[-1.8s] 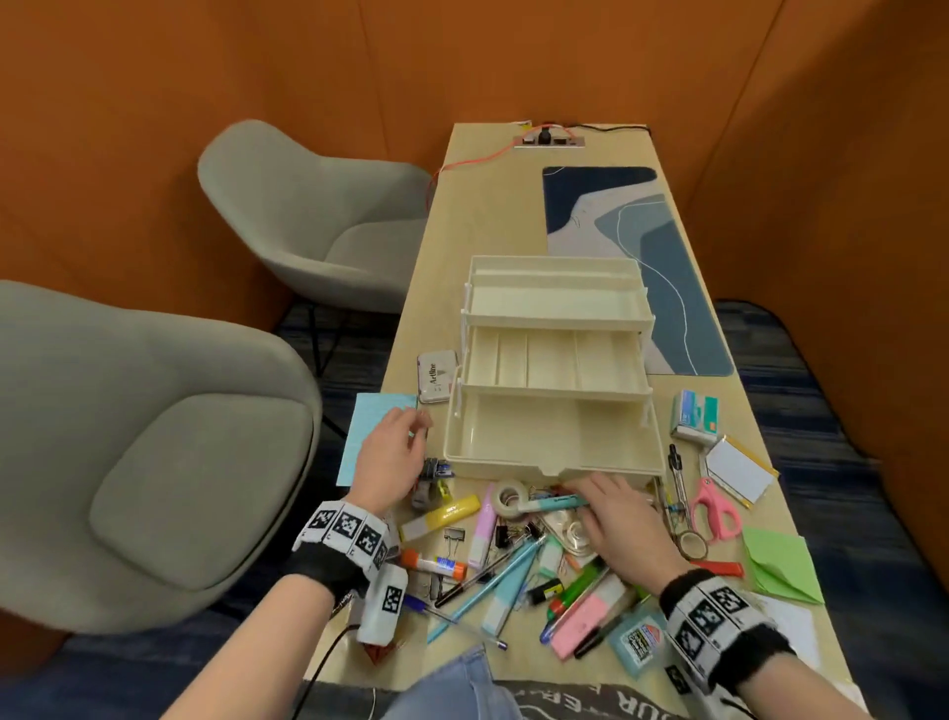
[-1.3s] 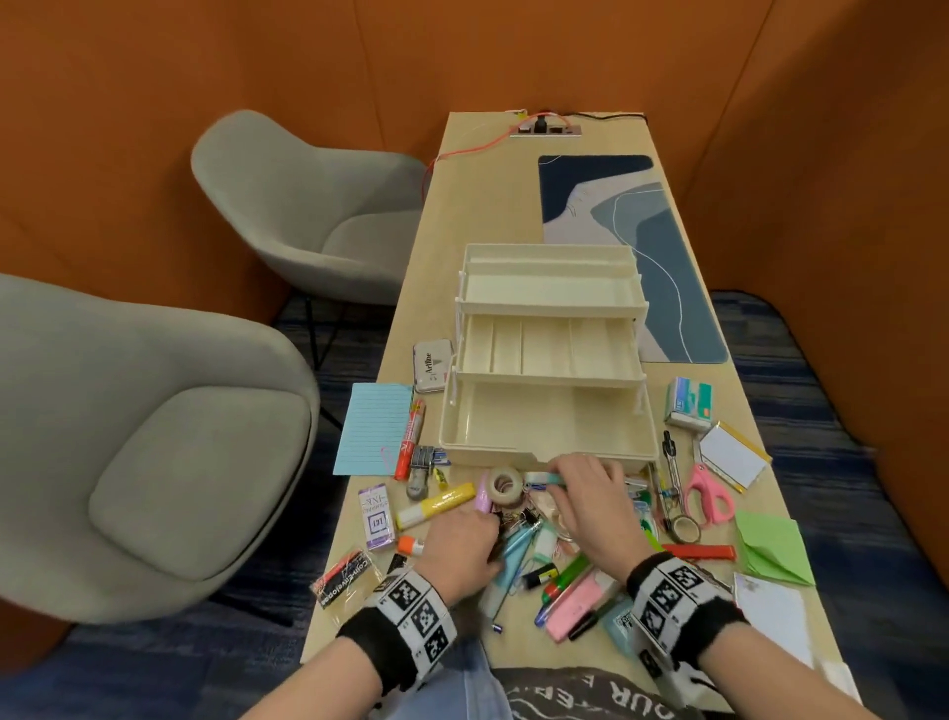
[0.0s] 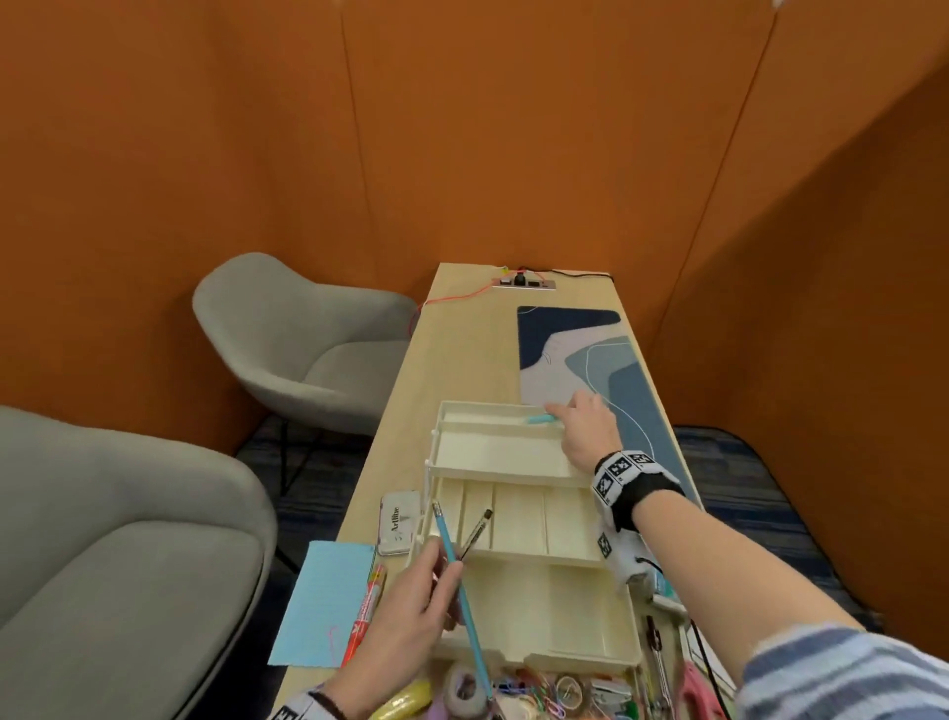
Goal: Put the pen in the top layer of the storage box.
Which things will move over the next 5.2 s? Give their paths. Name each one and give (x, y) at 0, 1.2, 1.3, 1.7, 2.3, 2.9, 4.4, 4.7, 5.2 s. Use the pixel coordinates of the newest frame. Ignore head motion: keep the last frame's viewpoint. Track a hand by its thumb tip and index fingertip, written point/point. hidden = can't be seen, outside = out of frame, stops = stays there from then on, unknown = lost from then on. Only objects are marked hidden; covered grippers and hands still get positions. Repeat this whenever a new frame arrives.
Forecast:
light blue pen and black pen bunch: (458, 572) (551, 420) (545, 422) (518, 419) stops
black-capped pens: hidden hidden hidden (647, 714) (648, 691) (742, 704) outside outside (689, 618)
left hand: (464, 562)/(465, 575) (547, 401)/(550, 397) (533, 423)/(540, 416) outside outside outside outside outside outside
right hand: (573, 424)/(548, 399) (644, 648)/(620, 610) (664, 660)/(640, 630) outside (653, 705)/(657, 712) outside outside outside (688, 671)/(692, 693)

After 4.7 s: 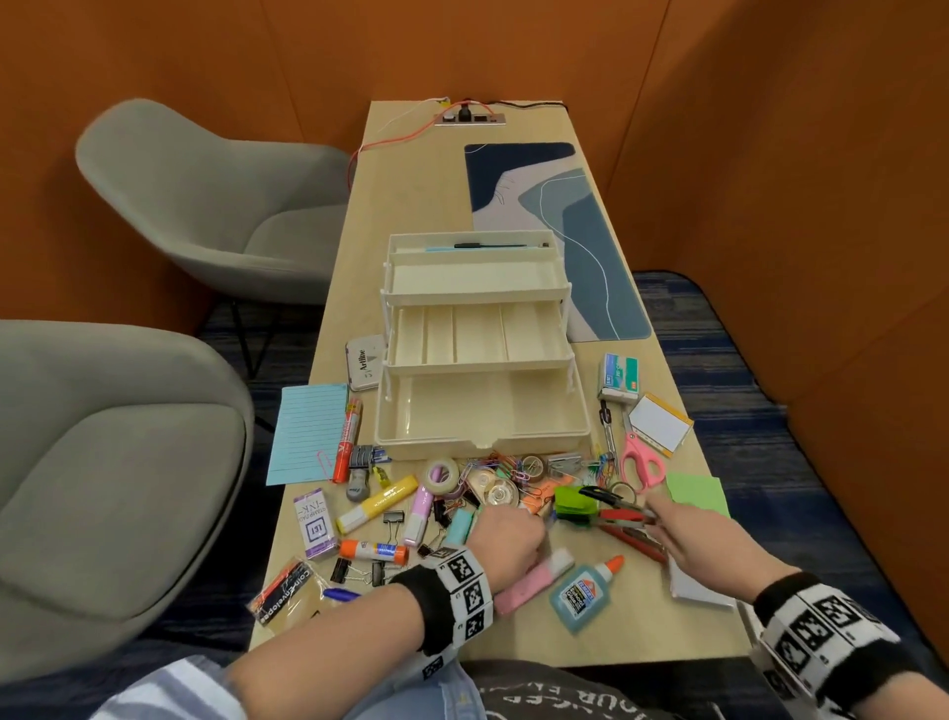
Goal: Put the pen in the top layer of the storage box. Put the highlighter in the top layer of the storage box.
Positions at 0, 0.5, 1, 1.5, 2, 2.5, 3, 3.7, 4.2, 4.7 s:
black-capped pens: (612, 502) (629, 378) (495, 218) (479, 233) stops
clear pen with blue cap: hidden (518, 494) (407, 290) (468, 235) (507, 225) (480, 243) stops
green marker pen: (513, 548) (513, 548) (513, 548) (513, 548) (513, 548) (513, 548) (513, 548) (513, 548) (513, 548) (526, 528)
pink highlighter: (531, 585) (531, 585) (531, 585) (531, 585) (531, 585) (531, 585) (531, 585) (531, 585) (513, 563) (594, 487)
left hand: (531, 539)/(518, 540) (526, 503)/(513, 506) (399, 316)/(402, 331) (426, 249)/(441, 237) (470, 230)/(479, 223) (451, 248)/(461, 230) (470, 388)/(486, 379) (440, 509)/(449, 511) (473, 529)/(474, 528) (508, 538)/(500, 531)
right hand: (643, 528)/(641, 514) (627, 423)/(629, 436) (533, 238)/(523, 236) (537, 237)/(517, 220) (582, 345)/(562, 326) (580, 404)/(564, 388) (634, 467)/(618, 458) (568, 548)/(549, 538) (532, 572)/(527, 549) (602, 498)/(601, 503)

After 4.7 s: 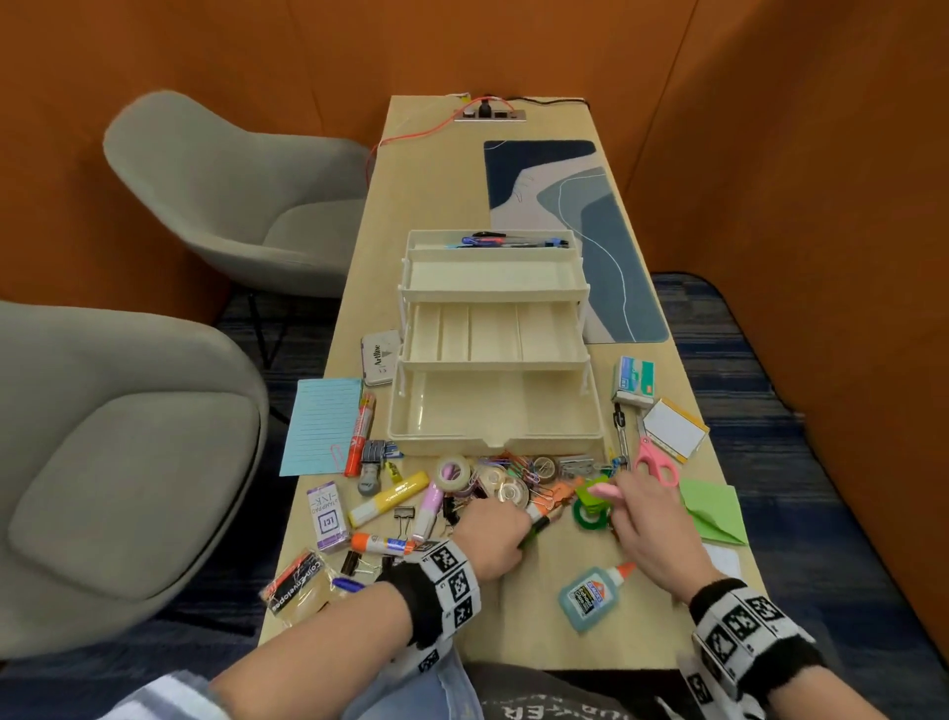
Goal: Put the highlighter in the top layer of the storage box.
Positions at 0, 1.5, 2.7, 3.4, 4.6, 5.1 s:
green marker pen: (535, 528) hidden (417, 412) stops
pink highlighter: (607, 491) (537, 262) (532, 284) stops
purple highlighter: (427, 512) (427, 512) (427, 512) (428, 492) (415, 476) (410, 448)
yellow highlighter: (390, 497) (390, 497) (390, 497) (390, 497) hidden (421, 456)
mint green highlighter: (488, 526) (488, 526) (488, 526) (488, 526) (488, 526) (498, 477)
orange highlighter: (552, 497) (552, 497) (552, 497) (528, 519) (503, 540) (485, 532)
left hand: (518, 538)/(510, 531) (427, 400)/(431, 399) (426, 469)/(417, 461) (439, 496)/(414, 504) (408, 487)/(390, 476) (434, 473)/(404, 473)
right hand: (614, 502)/(613, 507) (566, 259)/(545, 249) (507, 386)/(499, 384) (560, 558)/(543, 521) (512, 531)/(484, 515) (516, 547)/(501, 524)

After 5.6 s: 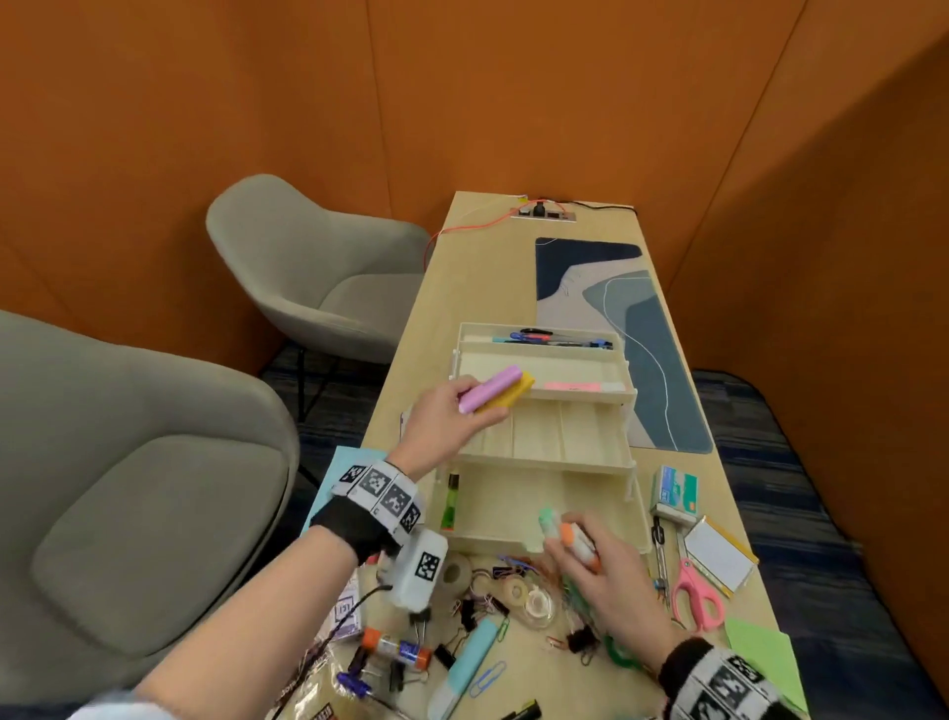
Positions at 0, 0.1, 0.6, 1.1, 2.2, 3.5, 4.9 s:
purple highlighter: (489, 389) (501, 361) (511, 364) (491, 348) (515, 368) stops
yellow highlighter: (509, 393) (518, 367) (518, 379) (509, 381) stops
mint green highlighter: (550, 524) (575, 523) (611, 338) (576, 347) (564, 371) (574, 375) (574, 375)
orange highlighter: (578, 543) (594, 511) (627, 310) (589, 304) (592, 351) (600, 340) (572, 361)
light blue highlighter: (466, 665) (466, 665) (466, 665) hidden hidden hidden (481, 640)
left hand: (508, 411)/(494, 403) (512, 381)/(495, 376) (495, 377)/(492, 372) (497, 352)/(483, 358) (501, 366)/(503, 357) (451, 384)/(469, 376) (483, 659)/(461, 637)
right hand: (546, 547)/(551, 544) (561, 511)/(568, 522) (594, 318)/(604, 327) (566, 314)/(578, 303) (589, 363)/(586, 358) (599, 304)/(595, 316) (541, 653)/(536, 651)

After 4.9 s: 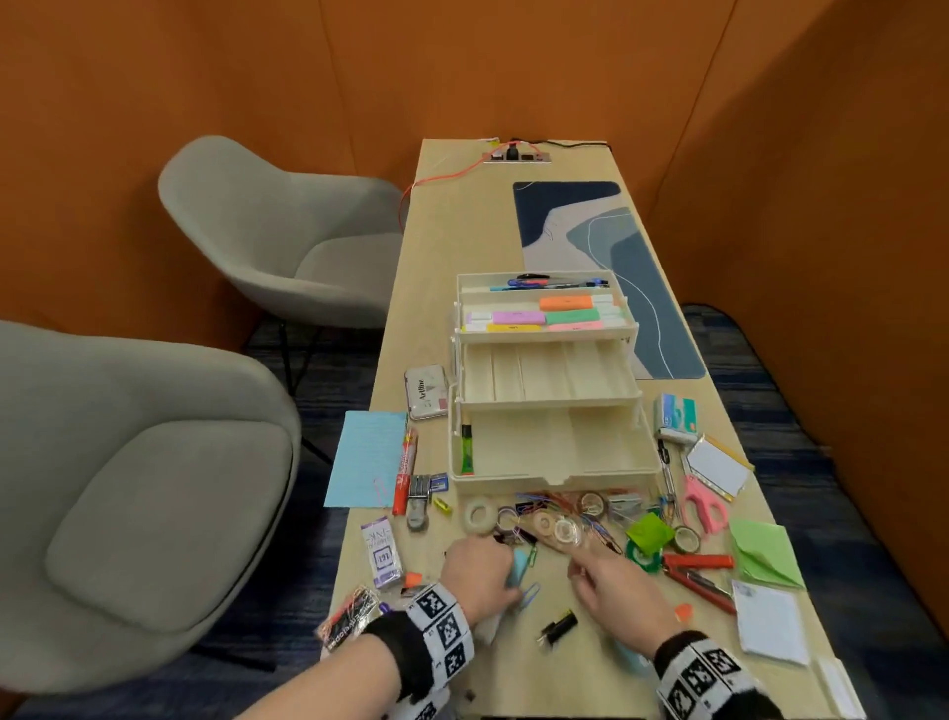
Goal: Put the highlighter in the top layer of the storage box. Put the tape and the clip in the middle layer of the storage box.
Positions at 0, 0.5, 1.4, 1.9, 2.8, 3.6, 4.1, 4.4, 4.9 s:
light blue highlighter: (515, 569) (537, 556) (530, 305) (508, 306) stops
small clear staple box: (624, 503) (624, 503) (624, 503) (624, 503) (624, 503) (633, 550) (591, 399) (551, 362) (536, 355)
left hand: (520, 584)/(496, 568) (553, 564)/(538, 542) (522, 306)/(520, 301) (567, 432)/(577, 425) (520, 507)/(527, 514) (557, 533)/(564, 524) (530, 514)/(538, 511) (495, 508)/(509, 511) (498, 504)/(507, 506)
right hand: (572, 571)/(567, 570) (622, 567)/(618, 573) (623, 564)/(621, 572) (608, 561)/(606, 566) (644, 540)/(645, 533) (640, 573)/(646, 580) (598, 414)/(586, 406) (545, 370)/(543, 371) (540, 360)/(541, 358)

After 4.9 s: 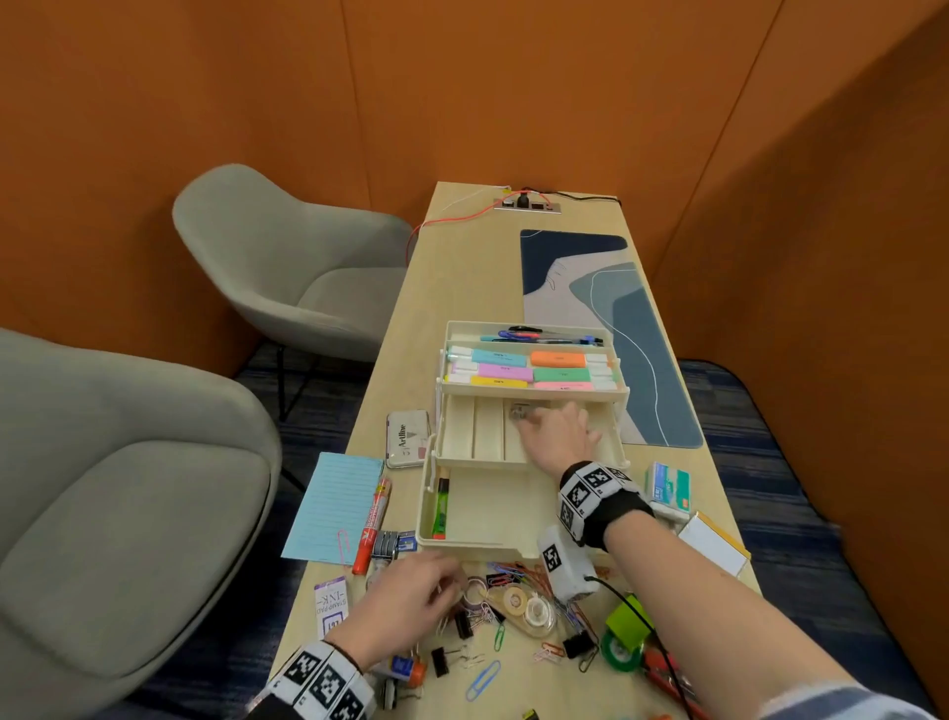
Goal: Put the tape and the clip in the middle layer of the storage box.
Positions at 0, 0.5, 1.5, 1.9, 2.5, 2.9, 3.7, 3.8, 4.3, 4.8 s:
clear correction tape dispenser: (526, 609) (526, 609) (542, 623) (525, 598) (541, 448) (544, 455) (542, 443) (542, 443) hidden hidden
green correction tape dispenser: (620, 650) (620, 650) (620, 650) (621, 630) (606, 614) (616, 597) (613, 530) (604, 519) (525, 426) (530, 434)
left hand: (463, 577)/(473, 579) (460, 582)/(469, 585) (523, 618)/(543, 586) (527, 637)/(535, 572) (527, 454)/(555, 428) (525, 464)/(561, 432) (553, 460)/(553, 434) (550, 453)/(553, 433) (450, 513)/(460, 503) (461, 621)/(479, 607)
right hand: (525, 418)/(527, 415) (509, 431)/(510, 418) (666, 685)/(670, 690) (587, 628)/(633, 618) (584, 606)/(608, 603) (612, 609)/(616, 601) (609, 552)/(620, 533) (601, 536)/(615, 520) (518, 436)/(540, 426) (525, 618)/(515, 597)

